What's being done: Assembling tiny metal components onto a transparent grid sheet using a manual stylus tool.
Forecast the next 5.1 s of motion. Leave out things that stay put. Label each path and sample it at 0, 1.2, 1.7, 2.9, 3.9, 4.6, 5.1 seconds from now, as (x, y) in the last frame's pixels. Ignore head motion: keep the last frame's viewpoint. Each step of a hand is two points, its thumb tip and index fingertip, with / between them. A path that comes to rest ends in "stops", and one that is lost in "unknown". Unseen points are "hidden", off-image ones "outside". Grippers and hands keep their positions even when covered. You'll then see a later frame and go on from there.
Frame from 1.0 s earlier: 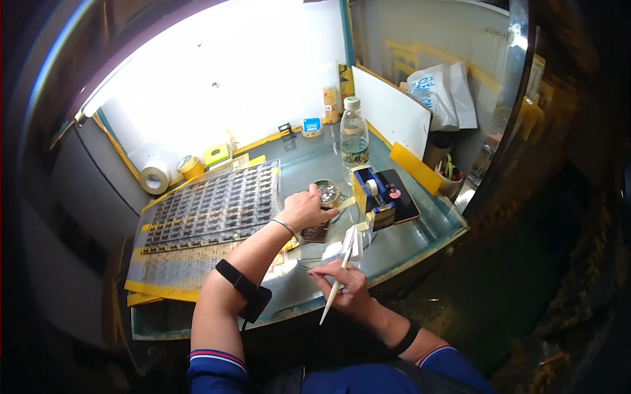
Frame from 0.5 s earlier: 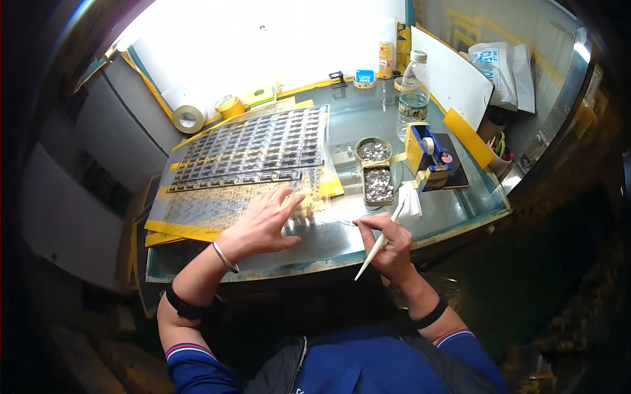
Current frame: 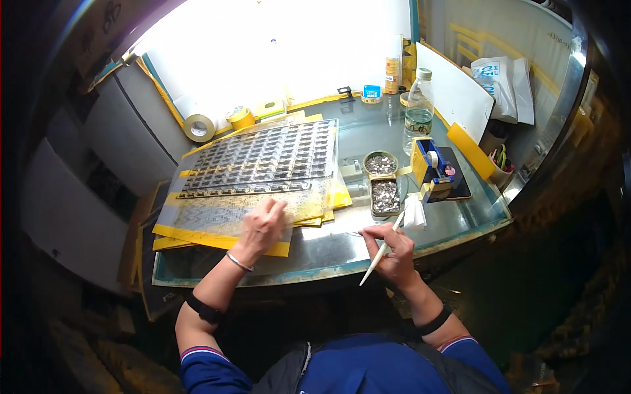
white stylus tool: (383, 249) (395, 245) (379, 282) (376, 286) (365, 295) (367, 271) (366, 273)
transparent speckled grid sheet: (240, 209) (261, 232) (252, 243) (253, 240) (255, 237) (260, 233) (263, 233)
left hand: (279, 216)/(282, 205) (288, 269)/(294, 249) (331, 287)/(327, 264) (333, 285)/(332, 259) (336, 282)/(332, 263) (335, 262)/(337, 257) (334, 256)/(333, 253)
right hand: (365, 237)/(367, 230) (385, 234)/(378, 208) (359, 274)/(355, 268) (356, 275)/(353, 271) (351, 280)/(348, 276) (349, 255)/(347, 250) (349, 257)/(348, 251)

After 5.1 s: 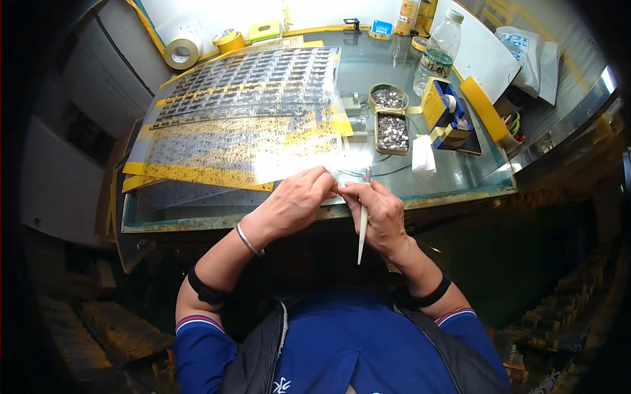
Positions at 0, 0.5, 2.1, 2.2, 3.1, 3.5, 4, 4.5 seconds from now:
white stylus tool: (364, 217) (360, 218) (446, 219) (455, 220) (498, 229) (436, 208) (410, 196) (411, 198)
transparent speckled grid sheet: (246, 160) (237, 162) (236, 146) stops
left hand: (327, 194)/(327, 190) (327, 220)/(329, 201) (331, 204)/(329, 199) (328, 204)/(327, 201) (327, 202)/(328, 195) (329, 182)/(332, 177) (386, 123)/(385, 117) (357, 154)/(351, 130)
right hand: (345, 196)/(345, 189) (342, 203)/(343, 194) (423, 191)/(440, 203) (435, 191)/(450, 205) (501, 209)/(503, 215) (417, 179)/(429, 186) (391, 176)/(403, 179) (394, 174)/(402, 178)

